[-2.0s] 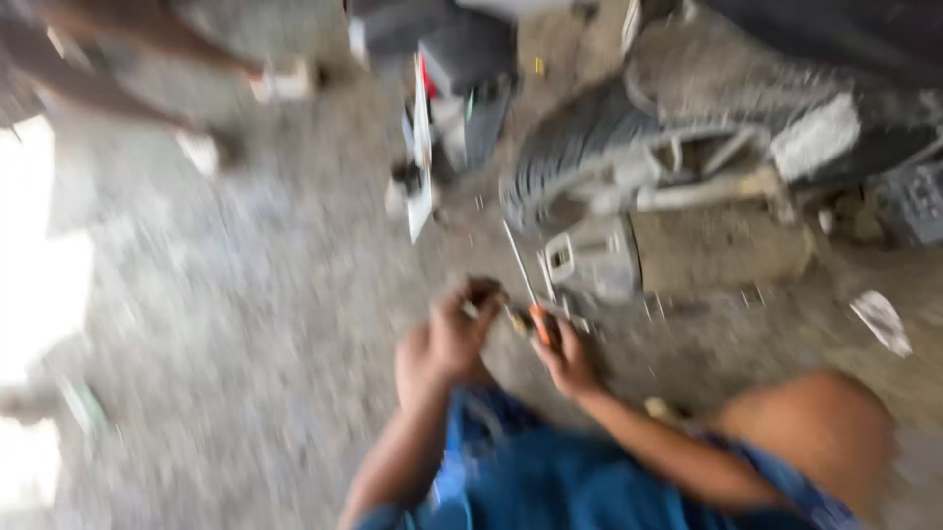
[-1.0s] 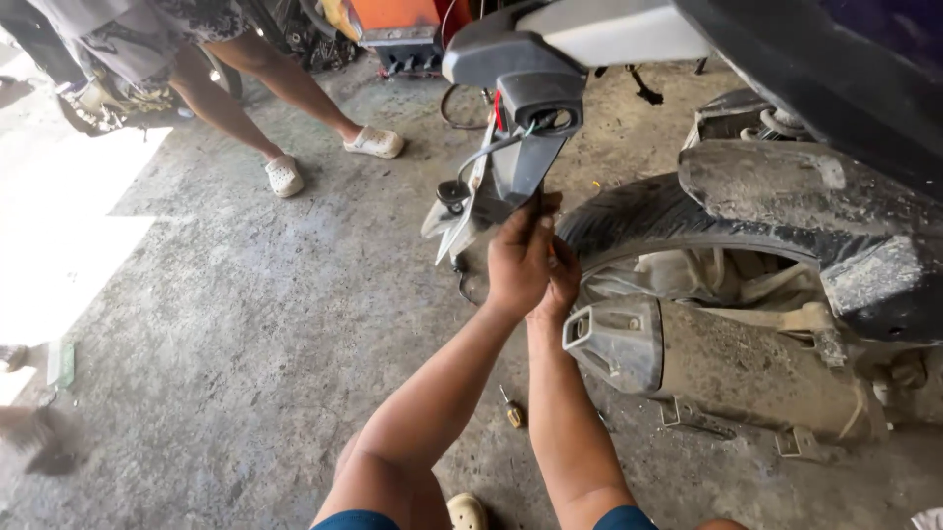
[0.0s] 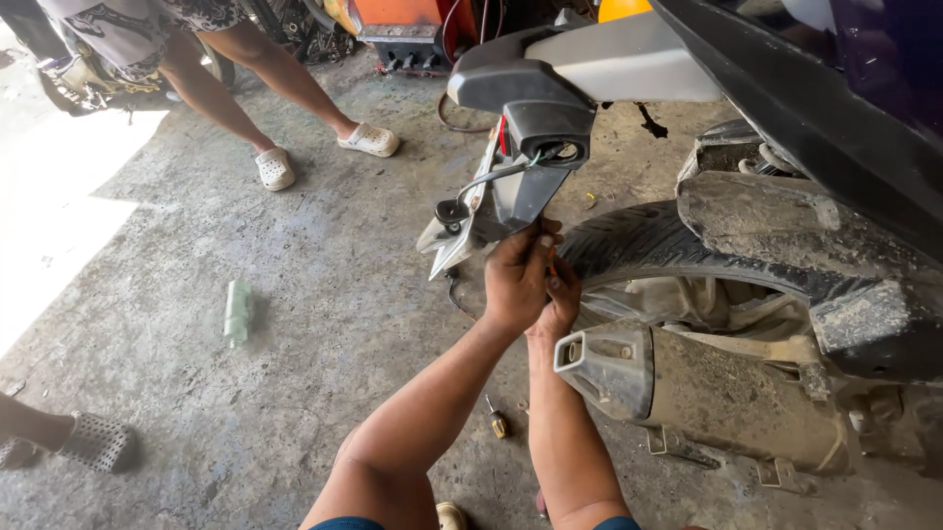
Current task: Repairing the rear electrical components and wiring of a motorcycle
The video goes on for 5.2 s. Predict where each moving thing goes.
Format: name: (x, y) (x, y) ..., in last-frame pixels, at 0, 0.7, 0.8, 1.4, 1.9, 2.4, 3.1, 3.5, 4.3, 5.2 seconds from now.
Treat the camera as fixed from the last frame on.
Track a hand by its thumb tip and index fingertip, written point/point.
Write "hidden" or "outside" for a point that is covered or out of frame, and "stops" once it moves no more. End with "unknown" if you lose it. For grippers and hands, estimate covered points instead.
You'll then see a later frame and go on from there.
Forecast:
orange-handled screwdriver: (550, 259) (541, 254) (534, 257) (522, 265) (518, 254) (520, 248) (520, 250) (525, 249) (522, 248) (526, 241)
left hand: (547, 233)/(553, 229) (552, 275)/(551, 253) (517, 255)/(527, 221) (532, 116)/(553, 66) (517, 285)/(514, 254) (534, 251)/(529, 230) (546, 265)/(538, 234) (543, 259)/(530, 233) (544, 264)/(532, 235) (546, 256)/(538, 229)
right hand: (551, 271)/(552, 257) (563, 275)/(542, 259) (556, 278)/(526, 263) (532, 283)/(517, 264) (525, 276)/(512, 256) (531, 271)/(516, 267) (561, 274)/(524, 266) (554, 279)/(528, 262) (552, 286)/(529, 261) (554, 277)/(529, 276)

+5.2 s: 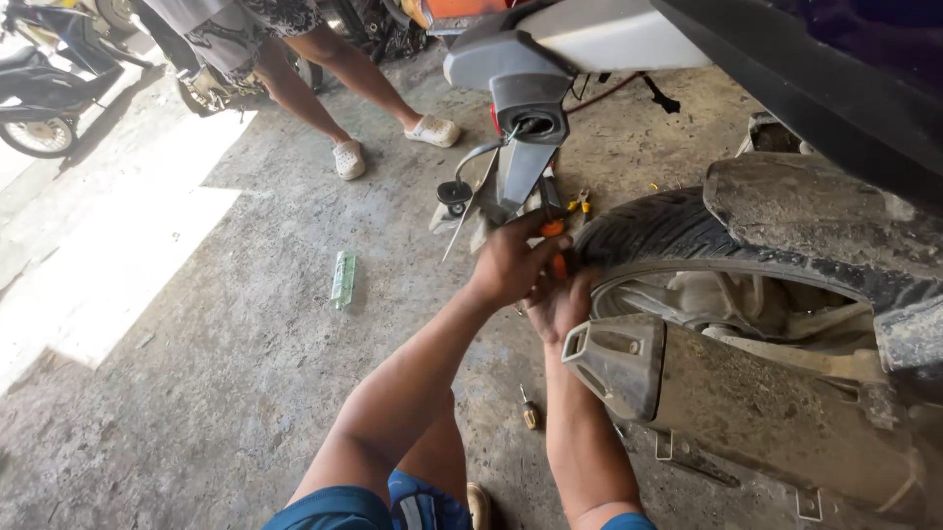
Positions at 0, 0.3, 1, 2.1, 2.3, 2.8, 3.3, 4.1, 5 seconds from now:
black turn signal with cable: (454, 194) (454, 194) hidden (470, 270) (507, 250) (529, 259) (519, 253) (475, 280) (503, 269)
left hand: (565, 243)/(559, 214) (517, 210)/(494, 175) (518, 157)/(509, 157) (508, 145)/(503, 148) (504, 145)/(501, 149) (503, 153)/(502, 154) (508, 186)/(505, 159) (453, 196)/(474, 199) (501, 193)/(504, 181)
right hand: (585, 267)/(558, 266) (565, 267)/(544, 257) (550, 262)/(553, 233) (566, 257)/(549, 234) (563, 255)/(553, 236) (569, 263)/(545, 237) (561, 262)/(553, 235) (579, 261)/(554, 237) (561, 268)/(556, 241)

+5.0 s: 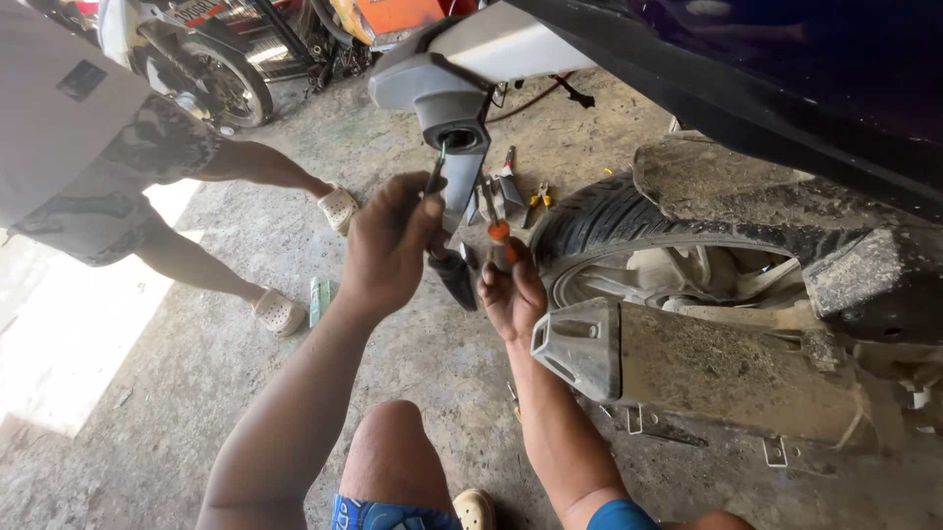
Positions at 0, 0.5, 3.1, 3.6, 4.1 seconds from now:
orange-handled screwdriver: (498, 231) (498, 250) (494, 427) stops
black turn signal with cable: (454, 274) (408, 263) (447, 243) (451, 235) (454, 227)
left hand: (436, 202)/(440, 189) (432, 171)/(429, 181) unknown
right hand: (520, 262)/(512, 237) (492, 289)/(501, 264) (444, 141)/(439, 164) (453, 157)/(457, 180) (448, 181)/(455, 185)

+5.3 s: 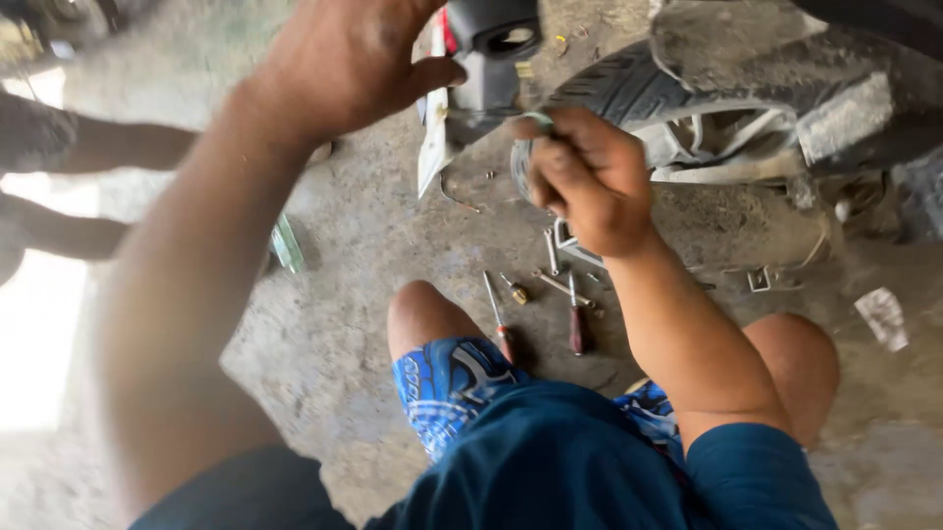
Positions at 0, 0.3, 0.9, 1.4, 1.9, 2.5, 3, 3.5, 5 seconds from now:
black turn signal with cable: (528, 169) (512, 265) (433, 267) (459, 272) (424, 274) (428, 287) (421, 289) (379, 270) (457, 267)
right hand: (544, 154)/(517, 133) (517, 173)/(512, 154) (437, 262)/(440, 248) (477, 269)/(482, 253) (461, 293)/(446, 257) (427, 265)/(425, 257) (439, 294)/(444, 286) (518, 350)/(519, 343) (472, 267)/(484, 262)

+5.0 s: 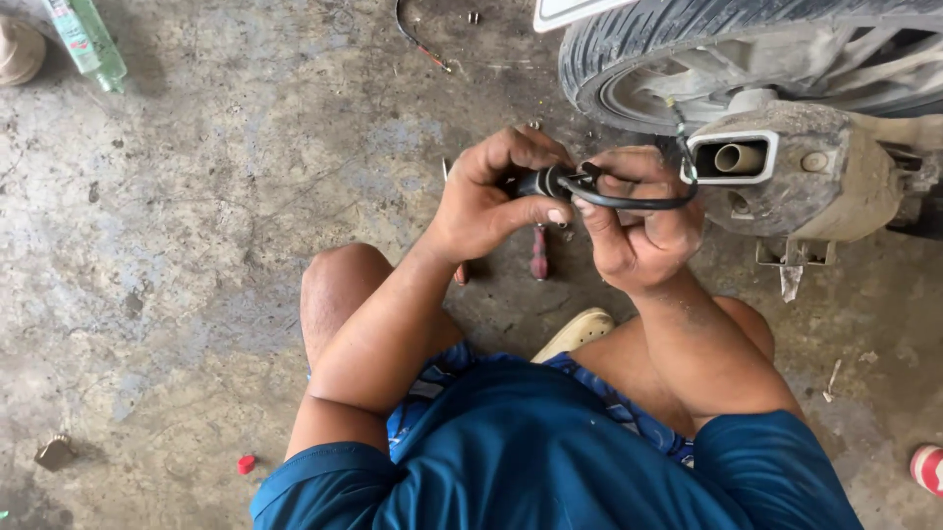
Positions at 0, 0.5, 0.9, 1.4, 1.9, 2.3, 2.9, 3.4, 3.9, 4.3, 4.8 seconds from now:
black turn signal with cable: (536, 183) (537, 179) (545, 208) (549, 190) (550, 181) (471, 116) (435, 155) (533, 220) (544, 221) (526, 185) (521, 187)
small silver bolt: hidden hidden hidden hidden hidden hidden hidden (578, 236) (567, 209) (560, 193) hidden
left hand: (565, 220)/(554, 172) (572, 209)/(553, 167) (576, 239)/(563, 197) (579, 209)/(579, 172) (585, 203)/(591, 172) (491, 122)/(488, 125) (426, 134)/(466, 122) (533, 278)/(558, 224) (556, 276)/(564, 220) (550, 219)/(533, 169) (542, 222)/(538, 183)
right hand: (580, 193)/(601, 189) (585, 181)/(586, 183) (581, 203)/(587, 182) (571, 243)/(565, 205) (621, 178)/(617, 168) (504, 187)/(507, 180) (506, 200)/(506, 189) (584, 236)/(587, 234) (587, 236)/(575, 249) (568, 194)/(578, 200) (555, 187)/(561, 201)

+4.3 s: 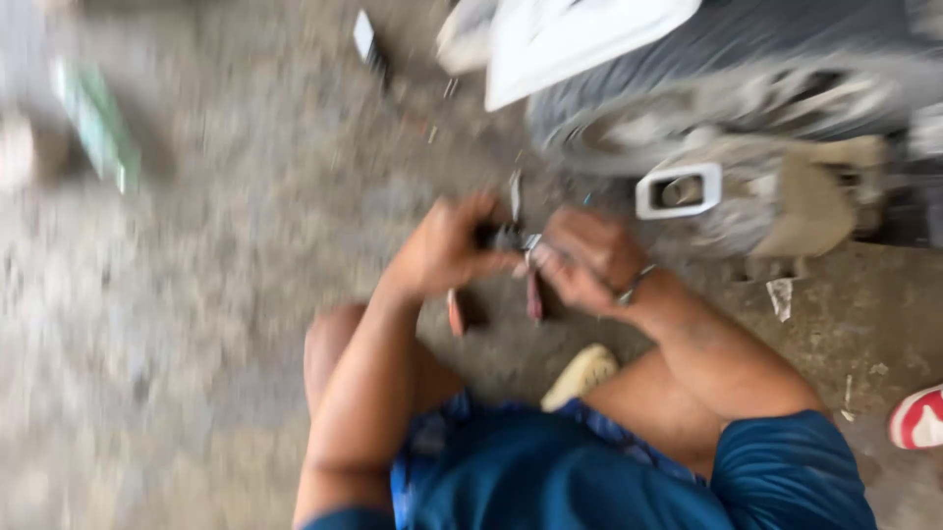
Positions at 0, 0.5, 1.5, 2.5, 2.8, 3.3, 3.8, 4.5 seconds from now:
small silver bolt: (532, 243) hidden hidden (524, 238) (519, 233) (521, 227) hidden hidden
right hand: (538, 243)/(549, 247) (528, 238)/(536, 249) (532, 240)/(547, 239) (518, 255)/(535, 236) (521, 240)/(532, 233) (520, 234)/(540, 230) stops

